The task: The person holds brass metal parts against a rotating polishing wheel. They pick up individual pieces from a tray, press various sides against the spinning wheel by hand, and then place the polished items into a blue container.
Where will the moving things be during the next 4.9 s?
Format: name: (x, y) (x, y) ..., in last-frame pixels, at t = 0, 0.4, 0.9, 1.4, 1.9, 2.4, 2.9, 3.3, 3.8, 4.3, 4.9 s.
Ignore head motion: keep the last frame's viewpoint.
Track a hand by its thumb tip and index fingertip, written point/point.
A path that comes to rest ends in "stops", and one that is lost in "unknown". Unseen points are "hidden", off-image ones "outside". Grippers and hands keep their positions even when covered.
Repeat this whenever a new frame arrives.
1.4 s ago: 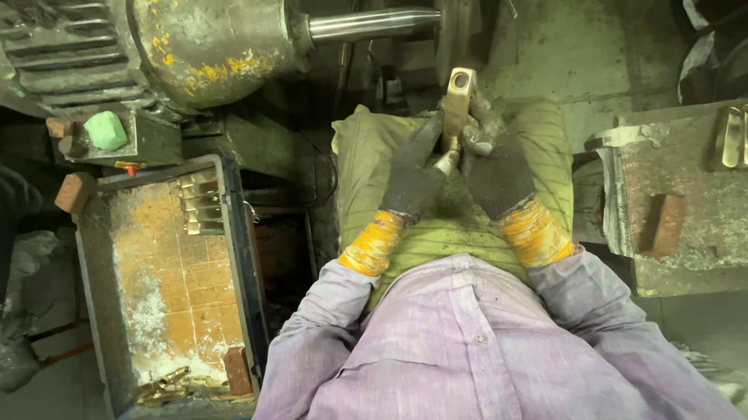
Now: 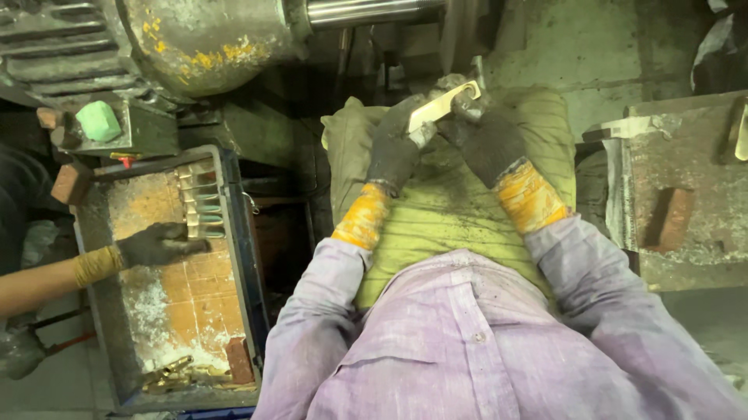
brass lever handle: (442, 106) (437, 99) (436, 99) (440, 97) (442, 98) (441, 98) (450, 126) (449, 126) (440, 91) (445, 93) (437, 91)
left hand: (433, 123)/(421, 93) (426, 108)/(428, 111) (421, 101)/(424, 98) (418, 95)/(424, 99) (421, 94)/(427, 98) (421, 93)/(428, 98) (432, 141)/(431, 109) (431, 151)/(419, 102) (428, 101)/(422, 89) (442, 97)/(429, 91) (434, 93)/(423, 84)
right hand: (452, 109)/(445, 93) (439, 124)/(437, 102) (448, 103)/(441, 99) (445, 107)/(438, 105) (450, 121)/(446, 106) (450, 98)/(443, 100) (483, 136)/(462, 123) (498, 112)/(477, 111) (463, 99)/(454, 93) (467, 101)/(459, 93) (460, 97)/(455, 96)

